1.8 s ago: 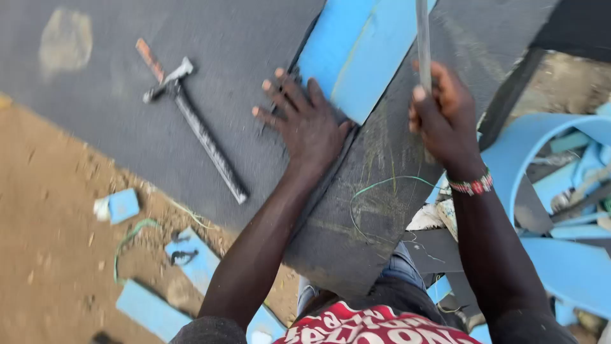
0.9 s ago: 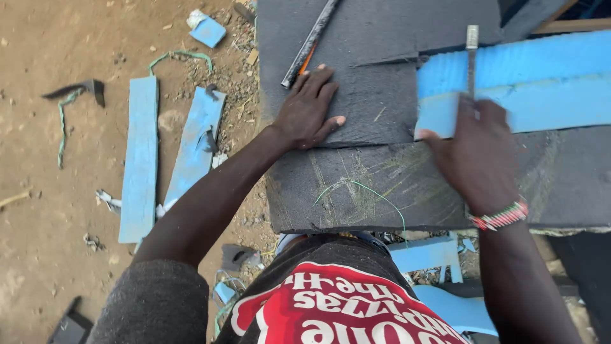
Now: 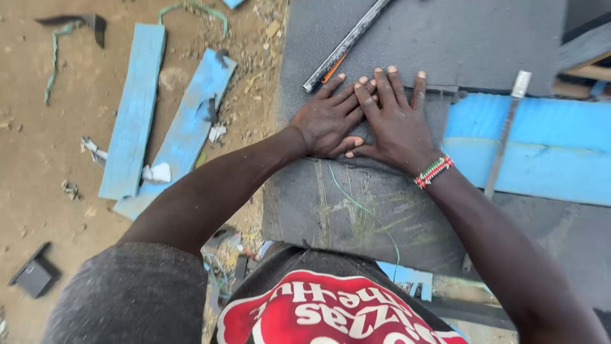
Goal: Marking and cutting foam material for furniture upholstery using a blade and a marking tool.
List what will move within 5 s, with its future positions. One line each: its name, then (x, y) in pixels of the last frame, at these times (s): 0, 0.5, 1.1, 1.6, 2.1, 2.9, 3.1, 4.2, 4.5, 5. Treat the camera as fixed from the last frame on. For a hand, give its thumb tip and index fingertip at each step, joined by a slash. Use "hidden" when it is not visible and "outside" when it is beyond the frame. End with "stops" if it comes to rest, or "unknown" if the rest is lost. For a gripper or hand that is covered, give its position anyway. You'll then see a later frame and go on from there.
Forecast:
metal hammer: (358, 32) (358, 32) (358, 32) (358, 32) (360, 30) (432, 134) (419, 104) (378, 52) stops
long silver metal blade: (495, 170) (495, 170) (469, 172) (480, 196) (532, 238) outside stops
orange hacksaw blade: (346, 53) (346, 53) (346, 53) (346, 53) (373, 32) (474, 168) (496, 170) (567, 196) (539, 169) (539, 189)
left hand: (368, 144)/(371, 99) (379, 161)/(370, 95) (434, 206)/(437, 182) (417, 117)/(420, 99) (362, 45)/(347, 48) (428, 149)/(414, 142) (414, 101)/(413, 112) (371, 35)/(363, 40) (379, 36)/(370, 40) (360, 32)/(352, 42)
right hand: (349, 154)/(357, 84) (458, 222)/(478, 229) (428, 237)/(442, 221) (435, 244)/(456, 230) (481, 260)/(504, 259) (423, 203)/(418, 188) (449, 209)/(435, 196) (453, 227)/(449, 219) (462, 222)/(451, 214) (520, 236)/(525, 232)

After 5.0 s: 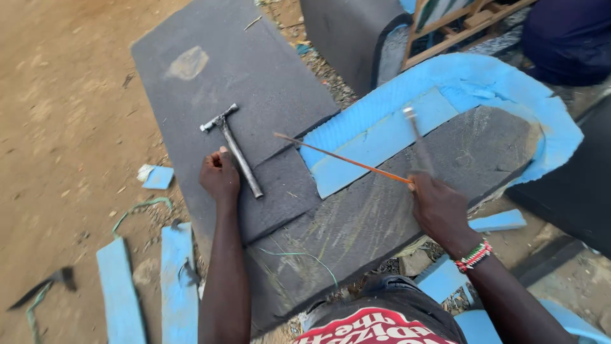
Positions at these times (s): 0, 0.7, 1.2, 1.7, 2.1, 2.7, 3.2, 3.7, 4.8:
orange hacksaw blade: (348, 161) (421, 47) (370, 92) (319, 75) (309, 66) (311, 66) (319, 74) (338, 93) (331, 90)
left hand: (224, 151)/(225, 159) (260, 184)/(239, 170) (302, 140)/(284, 130) (336, 116)/(306, 103) (336, 115)/(305, 101) (336, 116)/(305, 102) (337, 116)/(306, 102) (337, 116)/(306, 102) (326, 117)/(306, 102)
right hand: (411, 188)/(413, 184) (442, 109)/(441, 116) (400, 131)/(397, 137) (348, 105)/(346, 105) (332, 95)/(323, 82) (335, 96)/(325, 85) (346, 105)/(335, 94) (370, 122)/(355, 111) (360, 127)/(347, 112)

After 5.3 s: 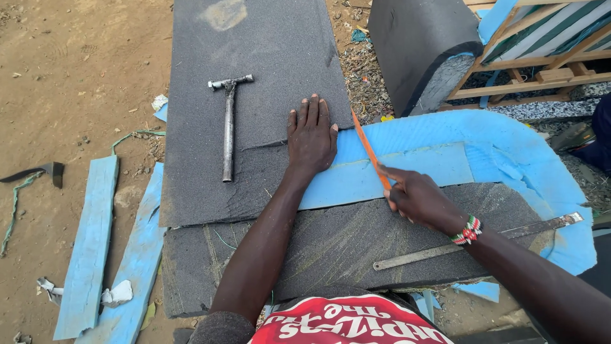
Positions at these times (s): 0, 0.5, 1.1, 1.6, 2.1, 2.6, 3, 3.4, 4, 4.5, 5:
orange hacksaw blade: (361, 134) (353, 127) (356, 136) (343, 116) (352, 141) (347, 130) (346, 127) (348, 126) (344, 133) (342, 138) (338, 117)
left hand: (335, 124)/(323, 101) (335, 125)/(322, 102) (335, 126)/(323, 102) (335, 126)/(322, 103) (375, 111)/(352, 88) (336, 106)/(331, 90) (340, 97)/(331, 95) (342, 97)/(334, 95) stops
right hand: (388, 192)/(378, 168) (370, 178)/(361, 152) (380, 194)/(369, 168) (358, 164)/(353, 140) (368, 192)/(361, 162) (357, 175)/(353, 152) (355, 169)/(351, 145) (359, 172)/(354, 148) (359, 188)/(354, 165) (356, 196)/(351, 171) (349, 171)/(344, 148)

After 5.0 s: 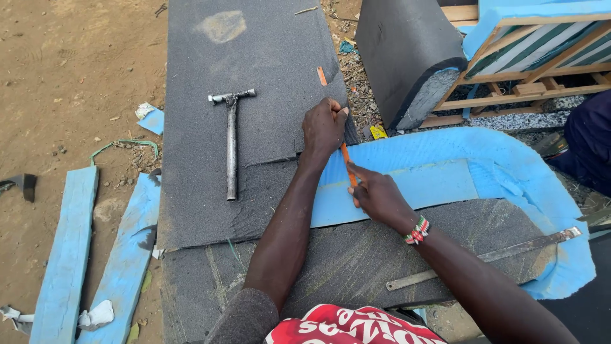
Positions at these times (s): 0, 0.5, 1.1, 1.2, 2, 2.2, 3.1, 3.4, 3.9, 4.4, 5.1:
orange hacksaw blade: (341, 134) (334, 129) (331, 130) (329, 126) (331, 139) (334, 153) (331, 156) (321, 129) (324, 148) (329, 162) (326, 158)
left hand: (345, 111)/(339, 112) (343, 111)/(337, 110) (342, 111)/(338, 111) (342, 111)/(336, 110) (338, 107)/(334, 109) (336, 107)/(332, 109) (334, 106)/(331, 105) (333, 105)/(330, 105) (334, 105)/(331, 105) (341, 109)/(337, 106) (350, 111)/(342, 96)
right hand: (353, 187)/(346, 164) (347, 174)/(340, 152) (349, 180)/(341, 156) (345, 174)/(339, 153) (346, 187)/(340, 163) (353, 211)/(345, 183) (352, 215)/(346, 191) (334, 177)/(330, 156) (339, 199)/(335, 177) (349, 217)/(343, 194) (346, 211)/(340, 183)

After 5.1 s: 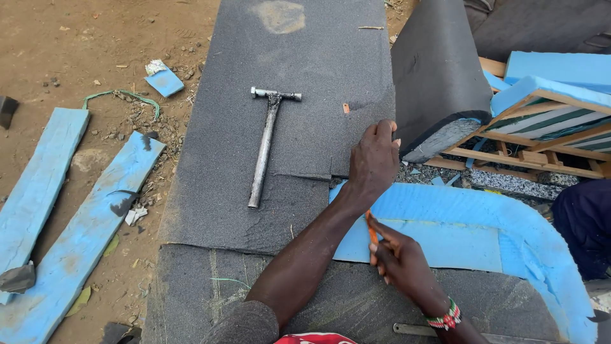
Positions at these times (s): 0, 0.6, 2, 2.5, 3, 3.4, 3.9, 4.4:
orange hacksaw blade: (363, 183) (362, 183) (353, 154) (350, 162) (349, 182) (347, 168) (345, 162) (346, 171)
left hand: (398, 142)/(396, 126) (362, 141)/(349, 108) (358, 131)/(366, 120) (360, 125)/(370, 114) (356, 123)/(364, 111) (357, 123)/(368, 109) (353, 119)/(364, 107) (383, 136)/(385, 119)
right hand: (371, 245)/(369, 213) (368, 236)/(368, 204) (359, 201)/(357, 180) (355, 217)/(353, 194) (355, 249)/(354, 222) (351, 223)/(350, 199) (344, 215)/(346, 192) (356, 226)/(350, 210)

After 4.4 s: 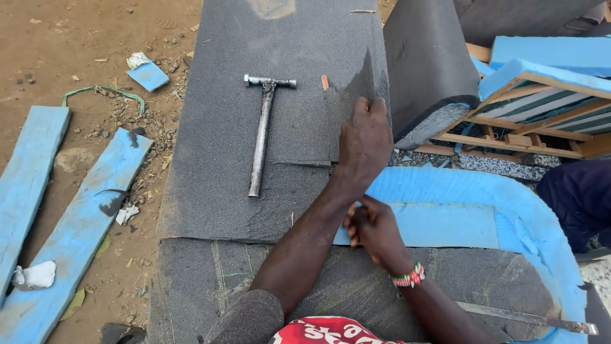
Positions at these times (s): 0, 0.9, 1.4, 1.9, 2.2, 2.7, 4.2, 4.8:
metal hammer: (262, 134) (262, 134) (264, 130) (426, 157) (478, 237) (469, 236) stops
orange hacksaw blade: (342, 158) (335, 149) (340, 174) (334, 166) (338, 171) (342, 177) (328, 176) (321, 173)
left hand: (379, 120)/(381, 103) (386, 117)/(386, 100) (297, 106)/(269, 96) (425, 146)/(427, 138) (473, 235)/(486, 235) (362, 130)/(372, 123) (340, 116)/(346, 106) (341, 105)/(345, 114)
right hand: (354, 211)/(347, 196) (364, 215)/(351, 216) (351, 230)/(349, 204) (337, 225)/(337, 200) (342, 219)/(339, 201) (345, 225)/(346, 197) (328, 230)/(330, 209) (319, 226)/(323, 204)

